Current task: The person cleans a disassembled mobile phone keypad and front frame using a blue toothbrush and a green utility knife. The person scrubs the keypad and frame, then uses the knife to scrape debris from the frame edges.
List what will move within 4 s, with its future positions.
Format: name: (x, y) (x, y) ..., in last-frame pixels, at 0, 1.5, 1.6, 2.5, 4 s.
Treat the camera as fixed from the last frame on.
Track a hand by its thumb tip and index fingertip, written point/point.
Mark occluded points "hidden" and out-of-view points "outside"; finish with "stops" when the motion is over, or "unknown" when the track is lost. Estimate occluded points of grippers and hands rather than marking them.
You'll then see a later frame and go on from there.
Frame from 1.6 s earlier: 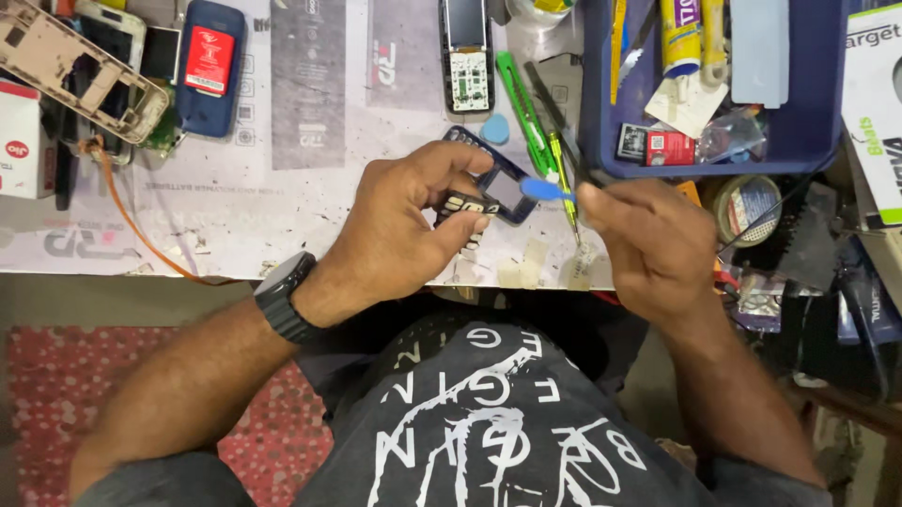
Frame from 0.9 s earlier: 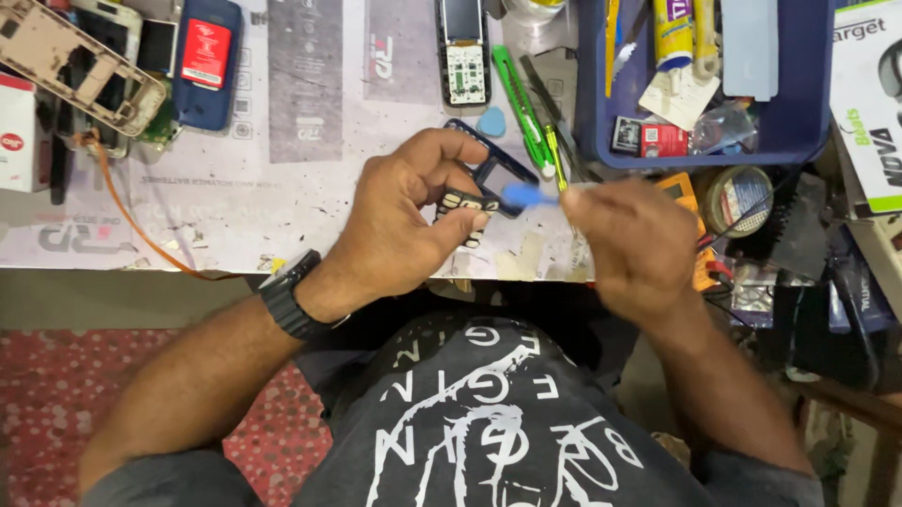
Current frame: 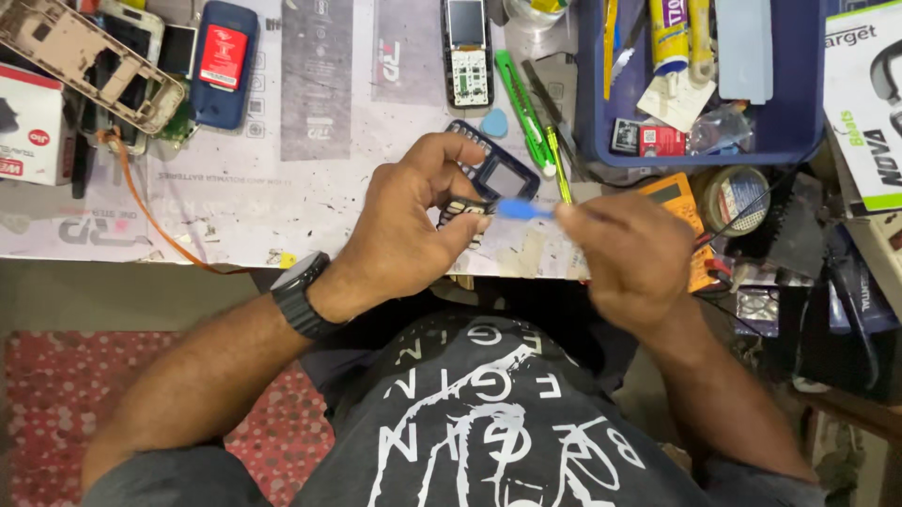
black phone keypad with white keys: (465, 214) (495, 177) (492, 173) (481, 196) (467, 188)
blue toothbrush: (550, 213) (590, 162) (584, 161) (534, 180) (546, 182)
left hand: (479, 211)/(477, 154) (500, 181)/(502, 175) (494, 181)/(496, 175) (490, 195)/(480, 189) (470, 182)/(457, 183)
right hand: (581, 221)/(558, 202) (522, 186)/(543, 150) (519, 184)/(536, 154) (572, 203)/(555, 170) (556, 190)/(537, 157)

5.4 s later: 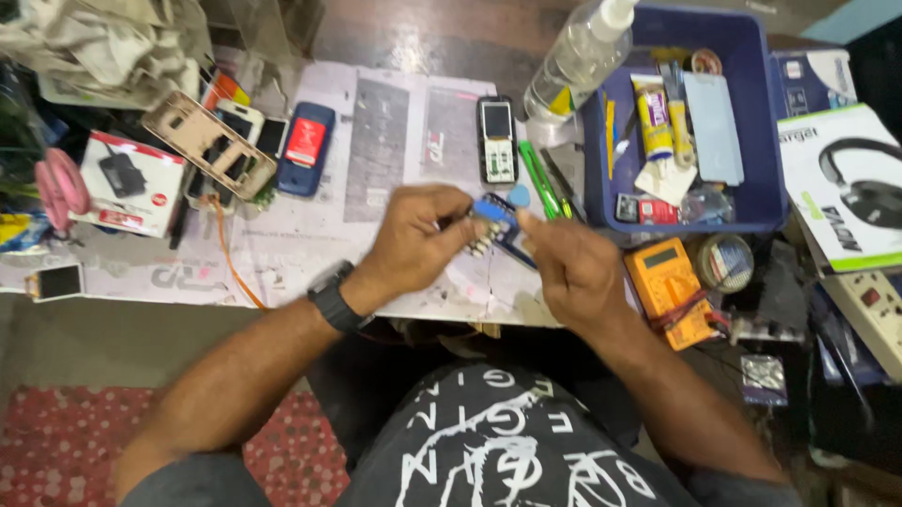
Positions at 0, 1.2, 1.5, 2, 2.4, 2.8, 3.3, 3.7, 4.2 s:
black phone keypad with white keys: (481, 234) (458, 227) (461, 233) (468, 239) (485, 249) (493, 257) (493, 259) (485, 247) (471, 244)
blue toothbrush: (516, 221) (521, 224) (521, 230) (521, 209) (548, 231) (555, 230) (555, 233) (551, 258) (530, 246)
left hand: (481, 233)/(476, 229) (468, 221)/(463, 221) (469, 226)/(466, 227) (477, 235)/(464, 233) (486, 247)/(490, 240) (481, 253)/(491, 223) (479, 262)/(487, 235) (472, 255)/(478, 234) (462, 247)/(469, 230)
right hand: (542, 244)/(531, 221) (543, 247)/(534, 220) (537, 247)/(527, 219) (546, 233)/(532, 211) (509, 257)/(507, 222) (521, 257)/(524, 223) (519, 258)/(526, 226) (544, 270)/(547, 240) (543, 242)/(532, 233)

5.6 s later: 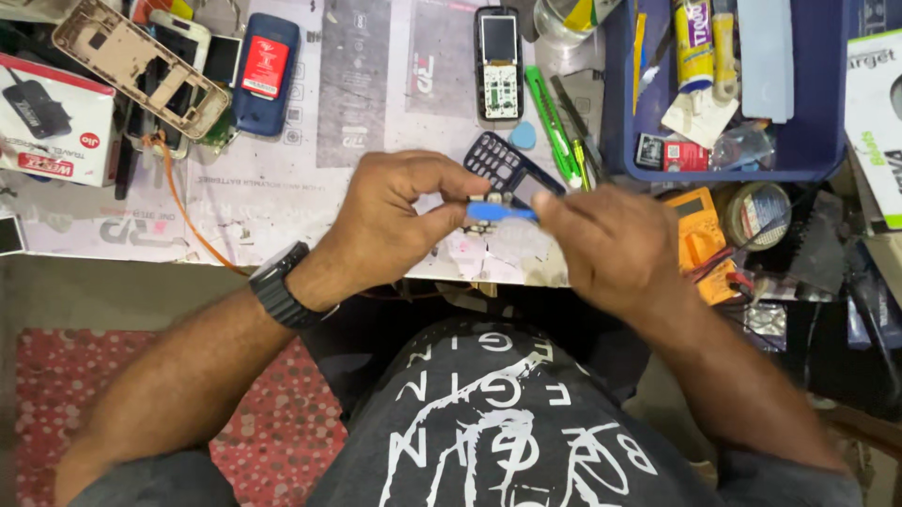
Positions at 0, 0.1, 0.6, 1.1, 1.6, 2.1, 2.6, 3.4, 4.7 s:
black phone keypad with white keys: (483, 208) (480, 215) (478, 226) (499, 224) (481, 209) (458, 207) (468, 208) (462, 211) (468, 202)
blue toothbrush: (526, 214) (544, 200) (552, 211) (585, 205) (573, 213) (526, 216) (579, 194) (539, 211) (560, 216)
left hand: (467, 212)/(479, 188) (466, 214)/(474, 190) (464, 222)/(481, 197) (492, 217)/(496, 195) (491, 227)/(502, 188) (474, 217)/(491, 187) (473, 216)/(488, 190) (473, 223)/(489, 195) (475, 209)/(471, 160)
right hand: (562, 210)/(551, 194) (563, 212)/(553, 189) (580, 213)/(573, 195) (528, 230)/(546, 196) (516, 228)/(536, 197) (577, 220)/(549, 195) (581, 183)/(563, 167) (569, 204)/(555, 192) (575, 234)/(578, 212)

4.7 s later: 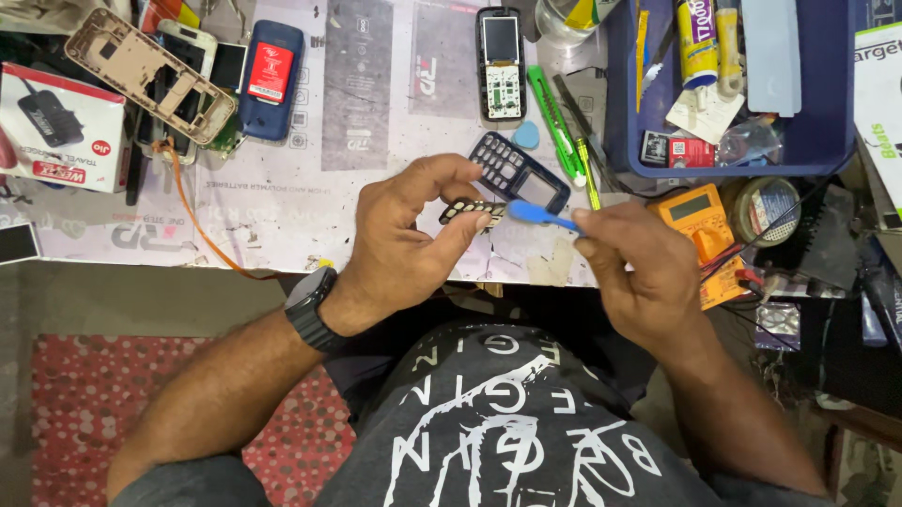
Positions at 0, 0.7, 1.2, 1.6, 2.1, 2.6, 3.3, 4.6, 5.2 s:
black phone keypad with white keys: (472, 210) (466, 208) (464, 212) (449, 214) (446, 219) (477, 228) (474, 243) (477, 213) (460, 217)
blue toothbrush: (564, 223) (569, 206) (562, 207) (527, 204) (530, 215) (556, 226) (568, 213) (559, 223) (555, 236)
left hand: (479, 216)/(475, 168) (471, 210)/(447, 157) (469, 216)/(445, 159) (457, 214)/(435, 160) (459, 220)/(432, 164) (475, 234)/(456, 185) (476, 250)/(480, 228) (490, 231)/(478, 196) (465, 227)/(468, 198)
right hand: (579, 240)/(582, 219) (571, 204)/(566, 185) (577, 208)/(561, 193) (561, 220)/(554, 208) (549, 230)/(541, 210) (515, 248)/(523, 207) (512, 236)/(526, 207) (509, 235)/(520, 215) (569, 247)/(567, 224)

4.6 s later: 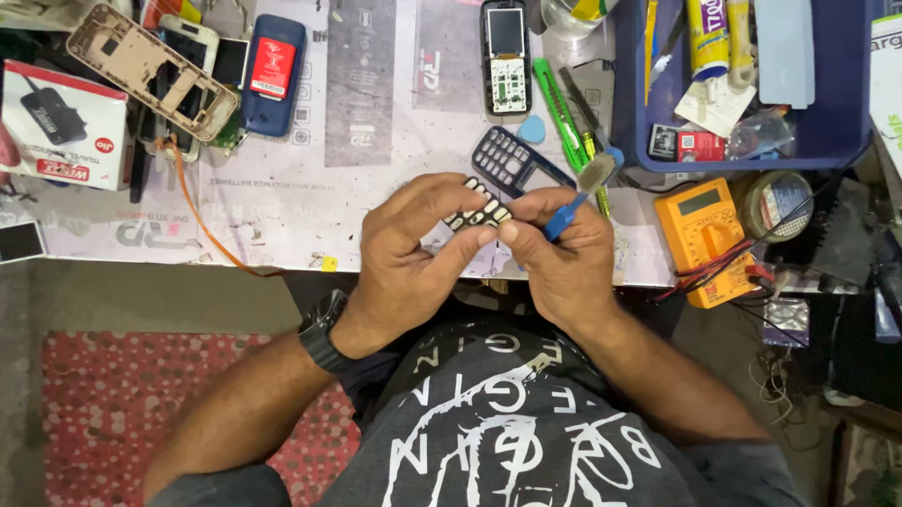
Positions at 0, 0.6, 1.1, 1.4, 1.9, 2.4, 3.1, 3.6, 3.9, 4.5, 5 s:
black phone keypad with white keys: (478, 208) (459, 214) (450, 213) (452, 204) (459, 202) (463, 201) (452, 210) (454, 201) (461, 206) (466, 206) (478, 210)
blue toothbrush: (564, 217) (558, 232) (521, 224) (532, 206) (515, 227) (550, 201) (526, 224) (526, 208) (541, 213) (605, 209) (566, 214)
left hand: (491, 228)/(477, 193) (465, 224)/(468, 195) (465, 219)/(464, 190) (464, 214)/(463, 185) (465, 210)/(464, 180) (471, 216)/(471, 177) (467, 214)/(462, 189) (461, 216)/(462, 181) (466, 212)/(462, 182) (475, 218)/(469, 174) (476, 236)/(471, 203)
right hand: (512, 230)/(524, 209) (573, 243)/(569, 221) (566, 234)/(544, 210) (558, 230)/(544, 200) (554, 239)/(537, 213) (567, 229)/(571, 199) (560, 241)/(547, 218) (566, 239)/(551, 224) (567, 230)/(555, 221) (549, 222)/(567, 190) (506, 233)/(527, 203)

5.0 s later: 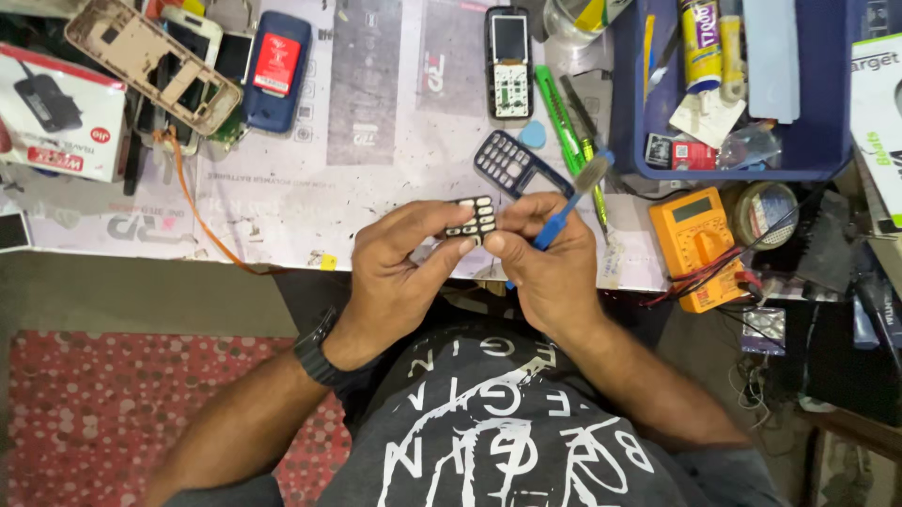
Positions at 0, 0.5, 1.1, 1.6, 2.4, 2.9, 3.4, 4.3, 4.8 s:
blue toothbrush: (555, 225) (525, 238) (499, 244) (505, 235) (486, 219) (502, 219) (506, 221) (496, 232) (544, 188)
left hand: (470, 244)/(468, 212) (466, 239)/(460, 207) (459, 235)/(455, 203) (456, 233)/(459, 206) (468, 235)/(473, 213) (452, 231)/(461, 207) (449, 233)/(459, 211) (450, 223)/(446, 198) (463, 234)/(459, 195)
right hand: (498, 242)/(519, 214) (532, 252)/(526, 221) (542, 259)/(527, 236) (544, 243)/(534, 230) (535, 206)/(515, 207) (556, 209)/(538, 208) (560, 214)/(540, 209) (533, 232)/(526, 230) (545, 203)/(544, 180)

